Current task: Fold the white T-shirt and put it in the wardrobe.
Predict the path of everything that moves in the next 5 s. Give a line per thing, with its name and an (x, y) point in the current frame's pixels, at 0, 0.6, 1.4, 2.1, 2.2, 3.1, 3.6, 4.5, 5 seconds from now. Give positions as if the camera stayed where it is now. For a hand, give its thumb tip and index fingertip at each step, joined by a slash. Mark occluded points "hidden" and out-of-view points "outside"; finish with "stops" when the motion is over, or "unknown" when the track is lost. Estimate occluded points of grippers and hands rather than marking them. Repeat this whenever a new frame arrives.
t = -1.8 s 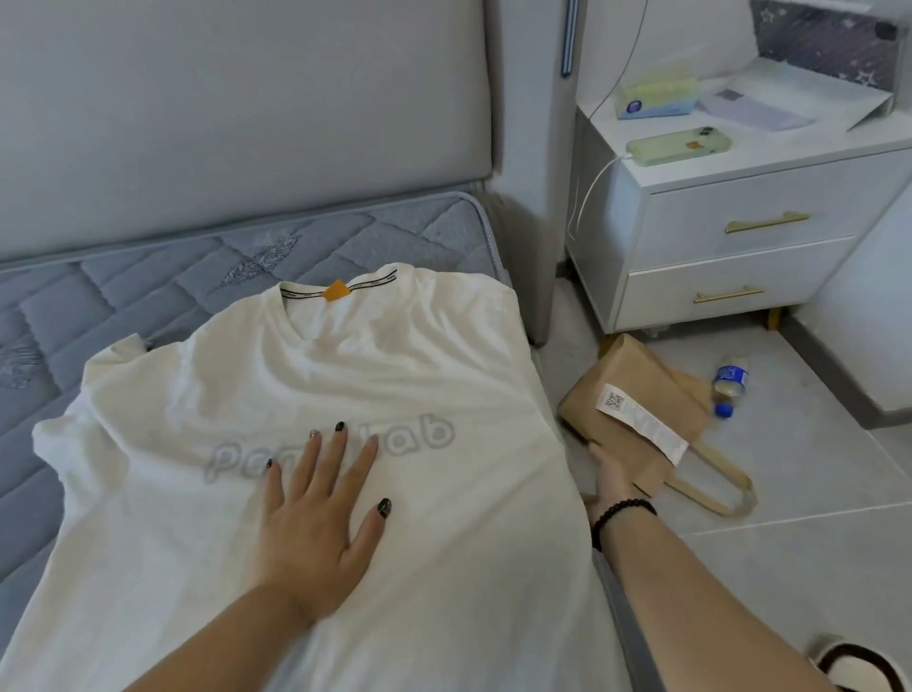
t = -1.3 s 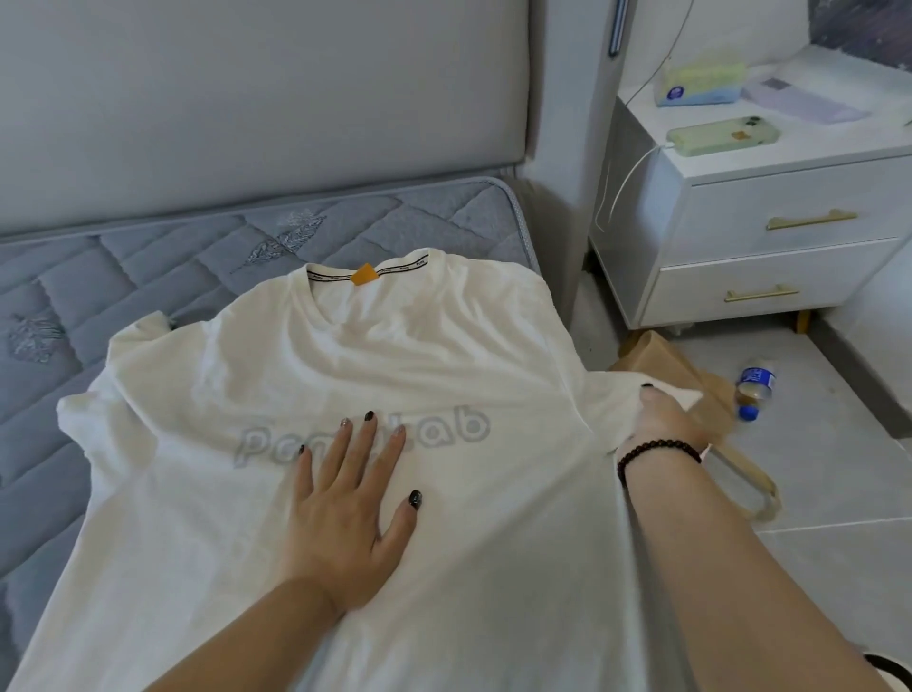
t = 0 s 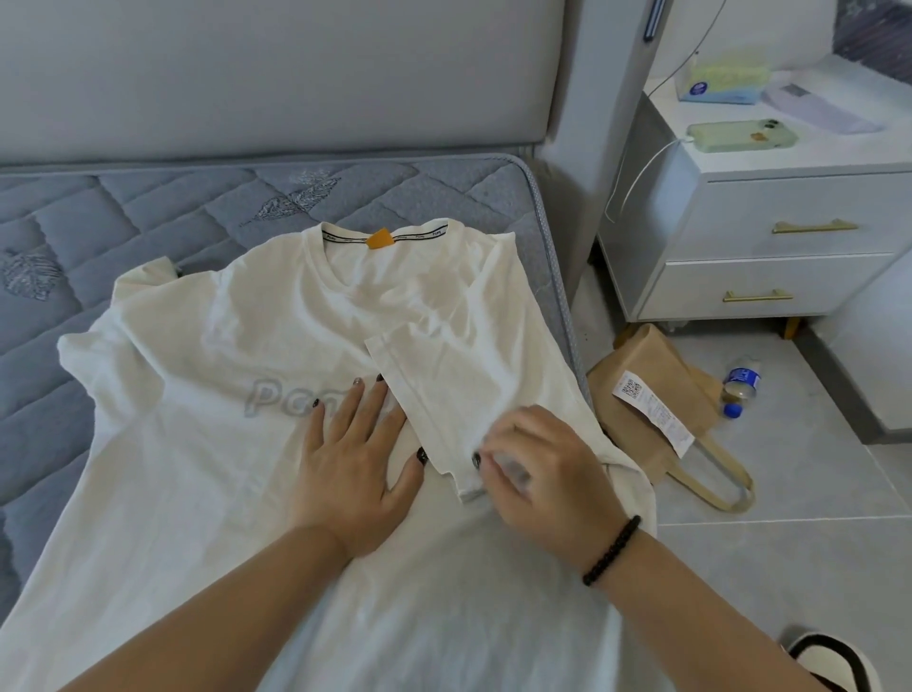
white T-shirt: (363, 471) (344, 469) (264, 388) (152, 362) (119, 366) (182, 382) (229, 373) (341, 399) (354, 415)
left hand: (415, 451)/(403, 386) (214, 420)/(177, 374) (100, 346)/(79, 328) outside outside outside (26, 350)/(5, 360) (208, 408)/(214, 344) (197, 339)/(219, 316)
right hand: (491, 448)/(486, 453) (365, 427)/(342, 370) (210, 339)/(202, 310) (39, 263)/(19, 252) (54, 246)/(38, 243) (35, 274)/(25, 274) (153, 197)/(158, 211) (228, 412)/(248, 349) (238, 409)/(259, 346)

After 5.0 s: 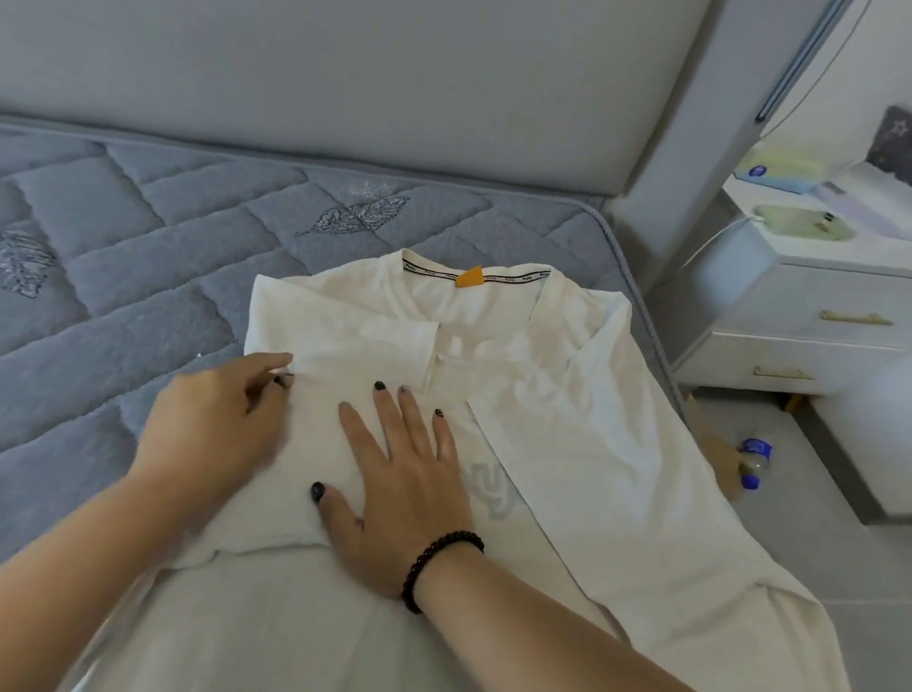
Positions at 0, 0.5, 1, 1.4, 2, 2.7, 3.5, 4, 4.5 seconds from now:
white T-shirt: (456, 492) (483, 475) (453, 472) (449, 473) (503, 609) outside hidden outside outside
left hand: (267, 379)/(294, 350) (359, 311)/(361, 283) (364, 308)/(365, 278) (374, 277)/(352, 243) (397, 441)/(389, 419) unknown
right hand: (325, 481)/(349, 396) (332, 474)/(349, 398) (571, 303)/(574, 288) (564, 292)/(571, 286) (680, 531)/(661, 509) outside outside outside outside

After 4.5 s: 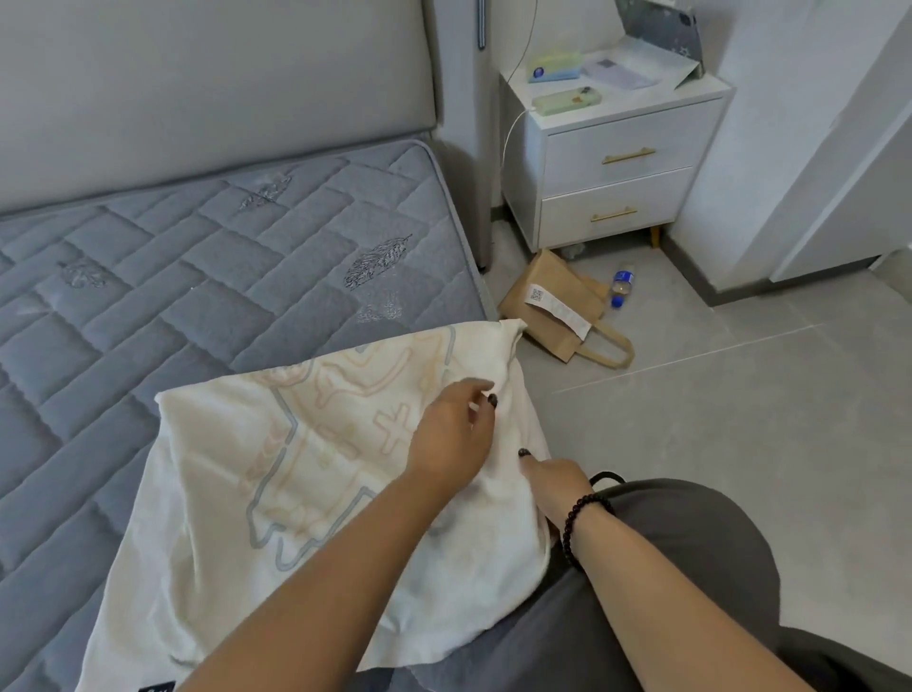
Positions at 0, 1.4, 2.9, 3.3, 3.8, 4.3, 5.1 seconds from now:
white T-shirt: (328, 492) (344, 507) (342, 497) (339, 499) (358, 460) (378, 444) (369, 448)
left hand: (486, 400)/(490, 383) (178, 593)/(184, 542) (162, 614)/(149, 648) (176, 612)/(177, 599) (520, 370)/(503, 352) (532, 392)/(507, 346) (521, 387)/(492, 355)
right hand: (518, 450)/(525, 490) (381, 469)/(352, 429) (281, 528)/(275, 478) (441, 475)/(452, 418) (497, 465)/(550, 456) (515, 471)/(545, 462) (522, 494)/(524, 476)

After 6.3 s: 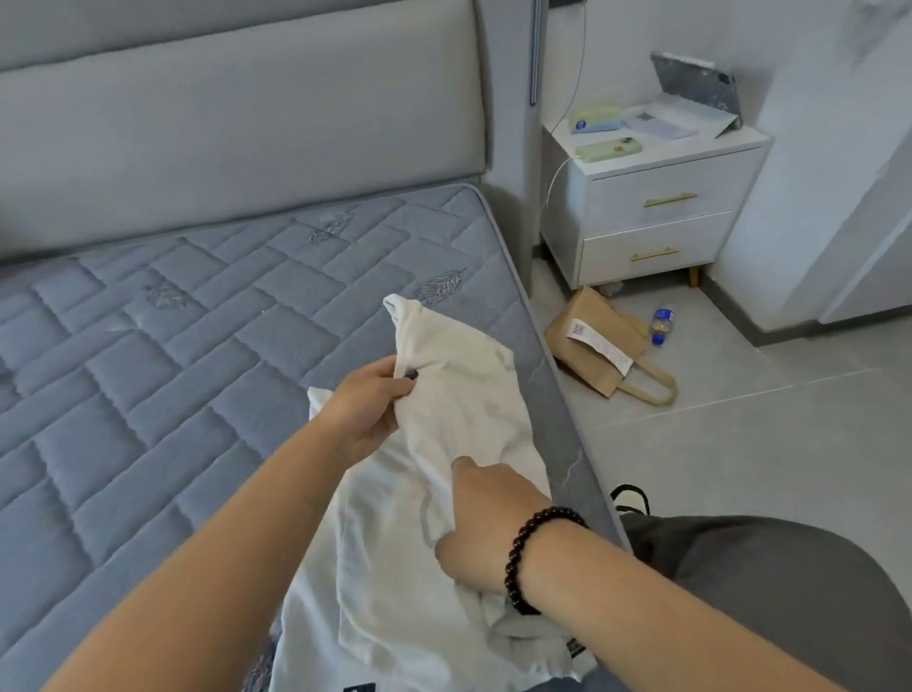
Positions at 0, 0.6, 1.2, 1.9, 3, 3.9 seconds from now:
white T-shirt: (428, 499) (393, 530) (399, 535) (401, 543) (405, 514) (401, 533)
left hand: (415, 388)/(434, 366) (299, 472)/(299, 502) (275, 599)/(276, 616) (314, 445)/(300, 472) (303, 382)/(299, 382) (360, 587)/(314, 534)
right hand: (448, 531)/(455, 501) (357, 628)/(340, 602) (483, 613)/(528, 565) (482, 596)/(513, 567) (473, 369)/(471, 354) (403, 688)/(384, 573)

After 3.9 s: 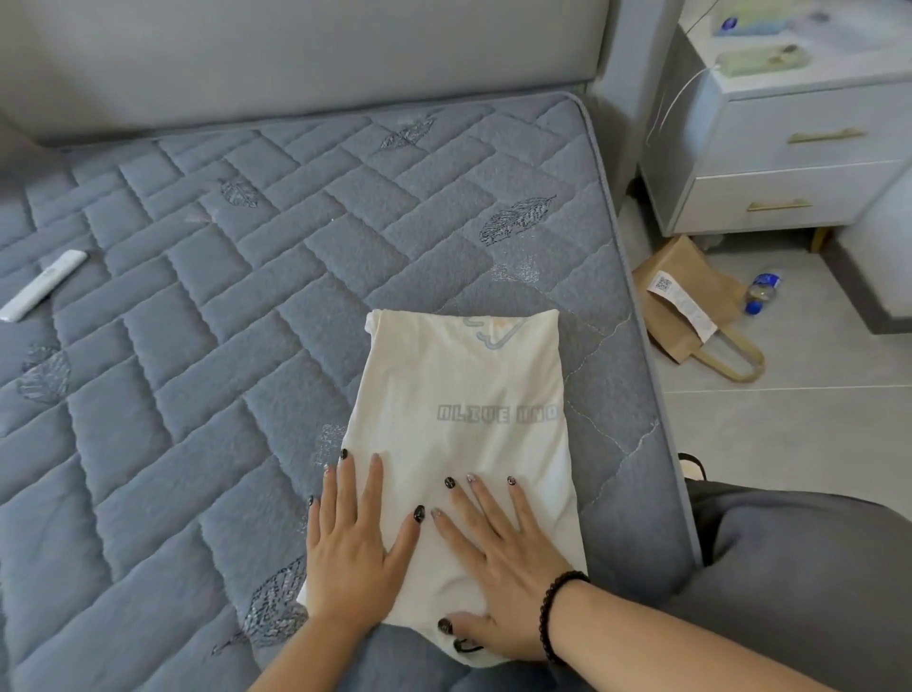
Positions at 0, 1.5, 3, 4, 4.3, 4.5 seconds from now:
white T-shirt: (456, 471) (485, 427) (473, 414) (504, 453) (584, 450) (790, 518)
left hand: (412, 514)/(371, 455) (355, 402)/(376, 391) (477, 435)/(465, 389) (436, 451)/(432, 452) (486, 438)/(484, 422) (659, 454)/(640, 415)
right hand: (444, 614)/(436, 505) (577, 365)/(579, 332) (507, 420)/(504, 376) (574, 445)/(568, 432) (688, 443)/(673, 419) outside/(907, 487)

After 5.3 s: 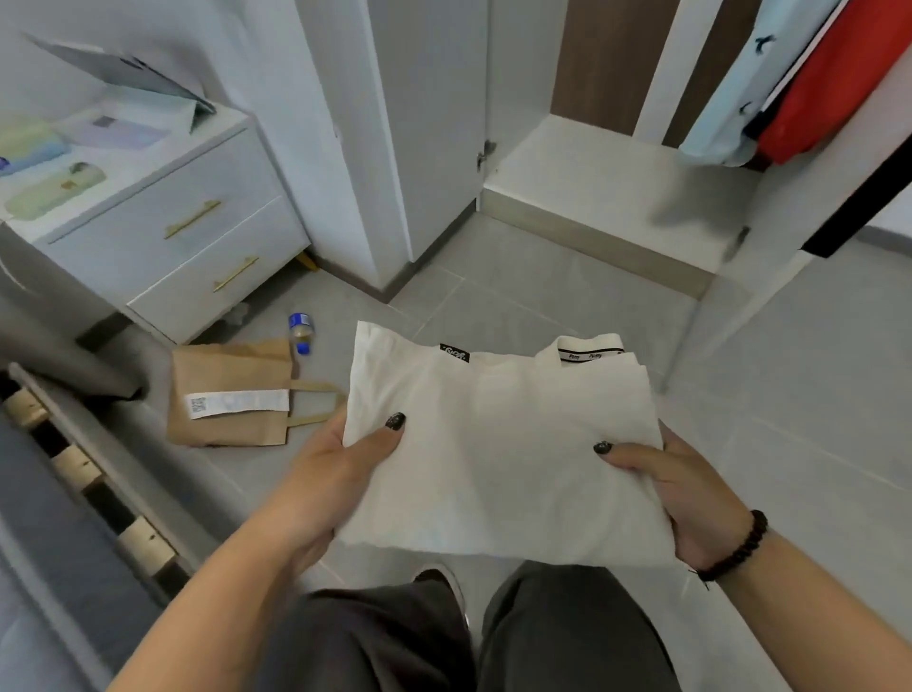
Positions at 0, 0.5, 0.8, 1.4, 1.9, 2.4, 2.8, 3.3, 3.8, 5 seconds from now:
white T-shirt: (499, 449) (641, 97) hidden hidden hidden hidden hidden hidden hidden hidden
left hand: (399, 419)/(405, 401) (532, 51)/(511, 64) unknown
right hand: (597, 453)/(580, 408) (755, 164)/(736, 124) outside unknown

